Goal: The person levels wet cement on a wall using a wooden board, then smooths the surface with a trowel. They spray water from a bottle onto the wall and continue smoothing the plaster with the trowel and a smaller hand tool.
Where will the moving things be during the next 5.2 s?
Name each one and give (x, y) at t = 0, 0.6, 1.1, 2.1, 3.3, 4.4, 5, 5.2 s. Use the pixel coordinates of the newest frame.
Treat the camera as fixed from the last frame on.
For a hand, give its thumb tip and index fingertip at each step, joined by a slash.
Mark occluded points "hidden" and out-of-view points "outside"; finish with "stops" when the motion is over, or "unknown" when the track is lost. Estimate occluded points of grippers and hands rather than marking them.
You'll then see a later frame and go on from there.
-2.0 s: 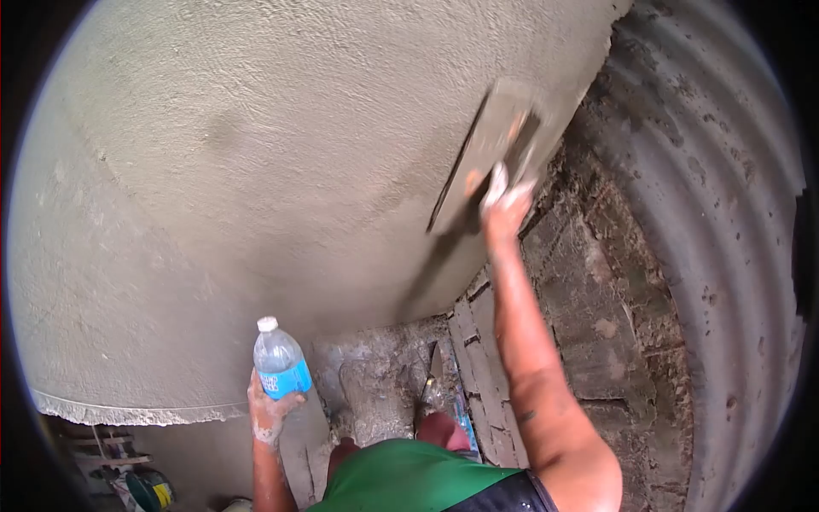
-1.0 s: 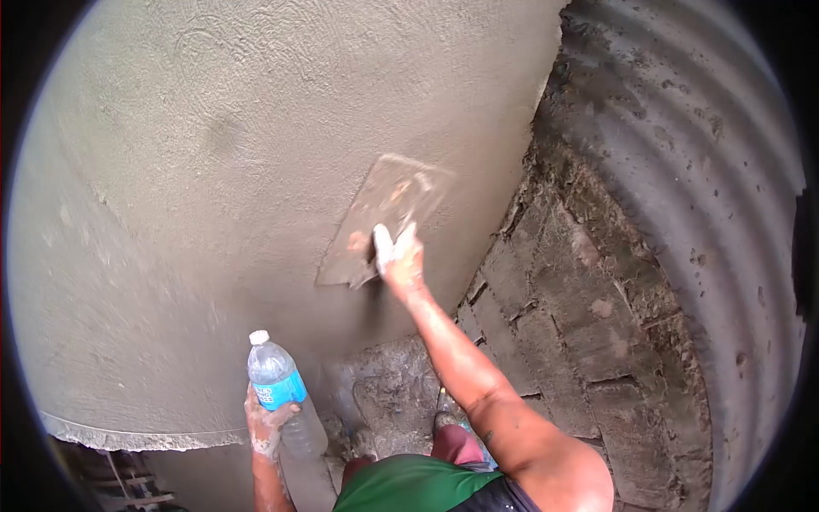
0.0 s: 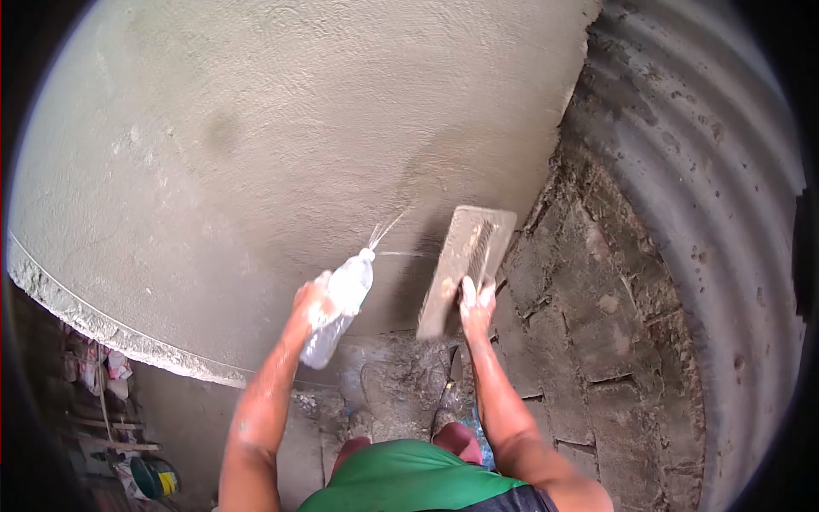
wooden plastering float: (466, 269) (449, 236) (464, 240) (454, 239) (458, 223) (464, 69) (480, 251) (480, 232)
plastic water bottle with blue label: (338, 307) (292, 341) (338, 255) (297, 379) (308, 353) (313, 325) (324, 348) (316, 348)
left hand: (354, 307)/(329, 282) (307, 352)/(289, 328) (348, 273)/(335, 233) (309, 386)/(291, 367) (326, 370)/(301, 343) (326, 342)/(303, 308) (336, 361)/(316, 333) (328, 368)/(312, 339)
right hand: (467, 279)/(475, 276) (457, 238)/(463, 240) (470, 245)/(485, 248) (456, 241)/(462, 244) (466, 224)/(477, 226) (471, 57)/(492, 68) (481, 250)/(491, 254) (491, 230)/(499, 234)

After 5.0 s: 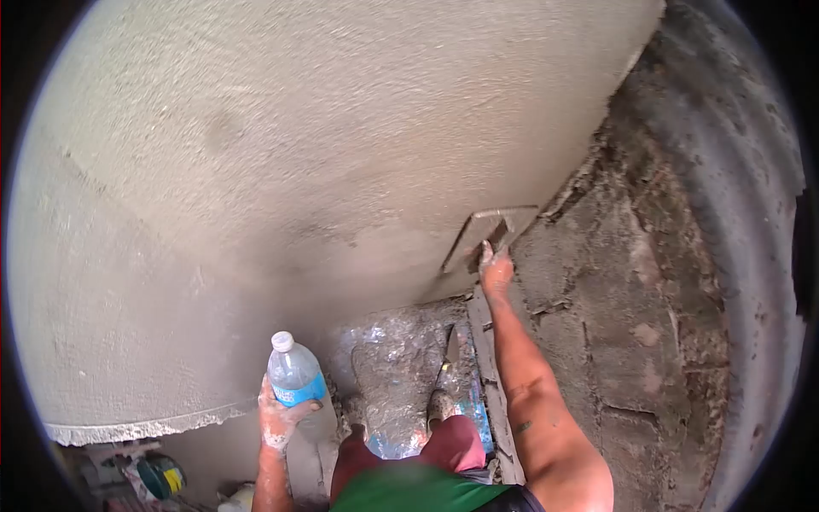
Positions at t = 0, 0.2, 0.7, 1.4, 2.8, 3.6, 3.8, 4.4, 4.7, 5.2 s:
wooden plastering float: (486, 239) (489, 221) (487, 185) (424, 356) (386, 355) (319, 365) (308, 359) (370, 256) (321, 156) (372, 199)
plastic water bottle with blue label: (299, 387) (290, 387) (300, 369) (394, 383) (400, 420) (415, 271) (502, 246) (543, 338) (553, 378) (556, 352)
left hand: (315, 403)/(288, 367) (307, 411)/(284, 374) (318, 389)/(292, 347) (388, 404)/(379, 362) (383, 383)/(390, 382) (327, 396)/(309, 373) (312, 383)/(294, 364) (378, 280)/(362, 277) (342, 175)/(316, 180) (390, 221)/(345, 203)
right hand: (489, 239)/(500, 243) (504, 219)/(513, 223) (496, 188)/(516, 185) (439, 359)/(437, 350) (411, 457)/(410, 419) (458, 309)/(459, 246) (536, 288)/(537, 211) (537, 373)/(555, 339) (544, 415)/(566, 368) (542, 400)/(572, 341)

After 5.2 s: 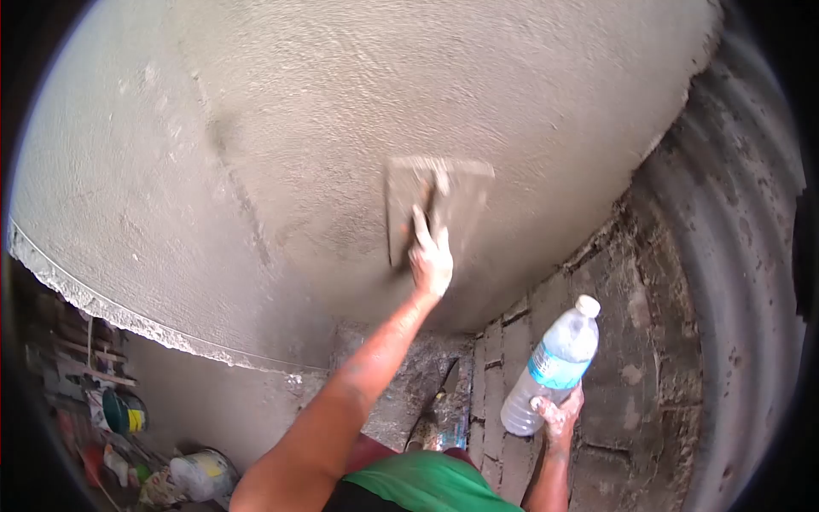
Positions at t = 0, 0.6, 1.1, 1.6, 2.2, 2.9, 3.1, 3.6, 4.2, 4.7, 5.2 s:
wooden plastering float: (435, 211) (281, 69) (421, 176) (346, 166) (458, 225) (474, 168) (368, 158) (539, 111) (527, 192) (303, 217) (318, 342)
plastic water bottle with blue label: (553, 366) (534, 369) (543, 395) (487, 311) (518, 355) (547, 389) (558, 384) (569, 376) (566, 382) (518, 366) (362, 285)
left hand: (445, 232)/(414, 208) (271, 59)/(243, 48) (430, 206)/(408, 175) (353, 189)/(325, 160) (473, 240)/(451, 213) (488, 195)/(452, 173) (367, 175)/(327, 166) (560, 124)/(525, 79) (541, 218)/(532, 183) (316, 224)/(287, 219) (320, 356)/(306, 336)
right hand: (534, 402)/(568, 363) (520, 400)/(547, 368) (530, 426)/(555, 391) (502, 344)/(515, 305) (512, 380)/(537, 357) (532, 414)/(559, 382) (545, 411)/(570, 381) (555, 405)/(574, 371) (555, 410)/(574, 377) (508, 397)/(530, 359) (377, 309)/(385, 281)

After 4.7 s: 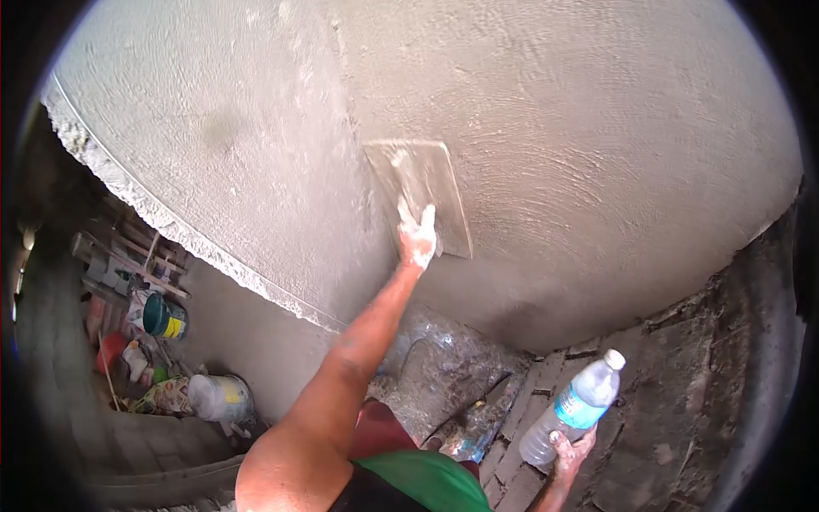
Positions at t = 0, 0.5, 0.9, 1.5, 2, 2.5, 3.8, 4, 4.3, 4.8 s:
wooden plastering float: (418, 196) (394, 321) (402, 303) (406, 292) (434, 142) (448, 154) (463, 230) (504, 197) (416, 199) (502, 160)
plastic water bottle with blue label: (575, 408) (463, 283) (470, 309) (484, 238) (573, 407) (571, 422) (549, 425) (554, 431) (541, 401) (552, 394)
left hand: (431, 207)/(401, 193) (391, 334)/(384, 312) (392, 326)/(384, 311) (397, 312)/(391, 298) (442, 164)/(422, 167) (449, 172)/(427, 164) (474, 243)/(463, 245) (510, 220)/(494, 214) (425, 214)/(409, 203) (504, 192)/(492, 189)
right hand: (555, 435)/(587, 405) (470, 311)/(487, 285) (476, 331)/(485, 315) (496, 274)/(480, 261) (558, 442)/(571, 405) (559, 450)/(572, 425) (538, 450)/(554, 429) (541, 460)/(556, 433) (528, 432)/(547, 406) (536, 422)/(557, 395)

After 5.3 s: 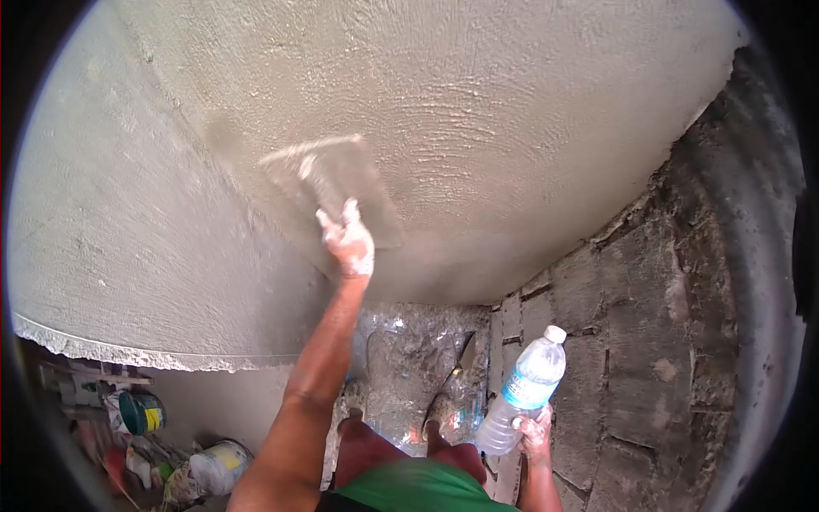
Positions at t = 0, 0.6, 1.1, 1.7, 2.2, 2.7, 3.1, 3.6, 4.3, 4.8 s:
wooden plastering float: (333, 192) (484, 219) (240, 119) (348, 282) (357, 366) (370, 382) (337, 297) (343, 278) (349, 283) (330, 241)
plastic water bottle with blue label: (525, 389) (557, 399) (509, 353) (453, 378) (369, 330) (382, 323) (438, 363) (437, 379) (438, 405) (455, 397)
left hand: (351, 200)/(320, 207) (497, 243)/(490, 224) (247, 132)/(233, 137) (357, 289)/(346, 291) (365, 376)/(359, 372) (372, 389)/(367, 385) (348, 311)/(344, 306) (355, 286)/(353, 283) (360, 292)/(354, 288) (336, 252)/(337, 251)
right hand: (515, 424)/(527, 388) (547, 429)/(566, 405) (497, 393)/(523, 354) (441, 395)/(465, 381) (377, 349)/(384, 335) (381, 329)/(385, 321) (444, 369)/(445, 365) (435, 390)/(441, 380) (430, 414)/(441, 404) (449, 411)/(459, 396)

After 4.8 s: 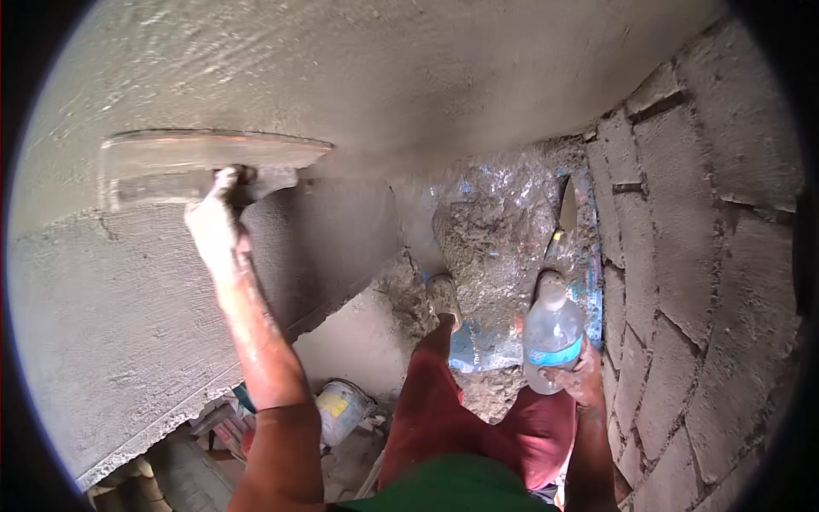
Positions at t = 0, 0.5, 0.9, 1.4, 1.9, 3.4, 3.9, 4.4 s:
wooden plastering float: (211, 164) (381, 172) (353, 168) (66, 278) (327, 389) (309, 165) (328, 168) (382, 171)
plastic water bottle with blue label: (553, 338) (546, 325) (533, 322) (537, 348) (335, 265) (486, 304) (512, 326) (508, 325)
left hand: (234, 172)/(234, 168) (395, 171)/(393, 177) (379, 177)/(371, 176) (103, 285)/(104, 277) (342, 413)/(342, 403) (335, 168)/(330, 173) (350, 169)/(347, 174) (401, 173)/(394, 178)
right hand: (543, 373)/(561, 330) (535, 344)/(550, 321) (522, 346)/(542, 318) (538, 379)/(553, 343) (344, 289)/(361, 256) (494, 330)/(501, 298) (519, 348)/(524, 325) (503, 347)/(517, 325)

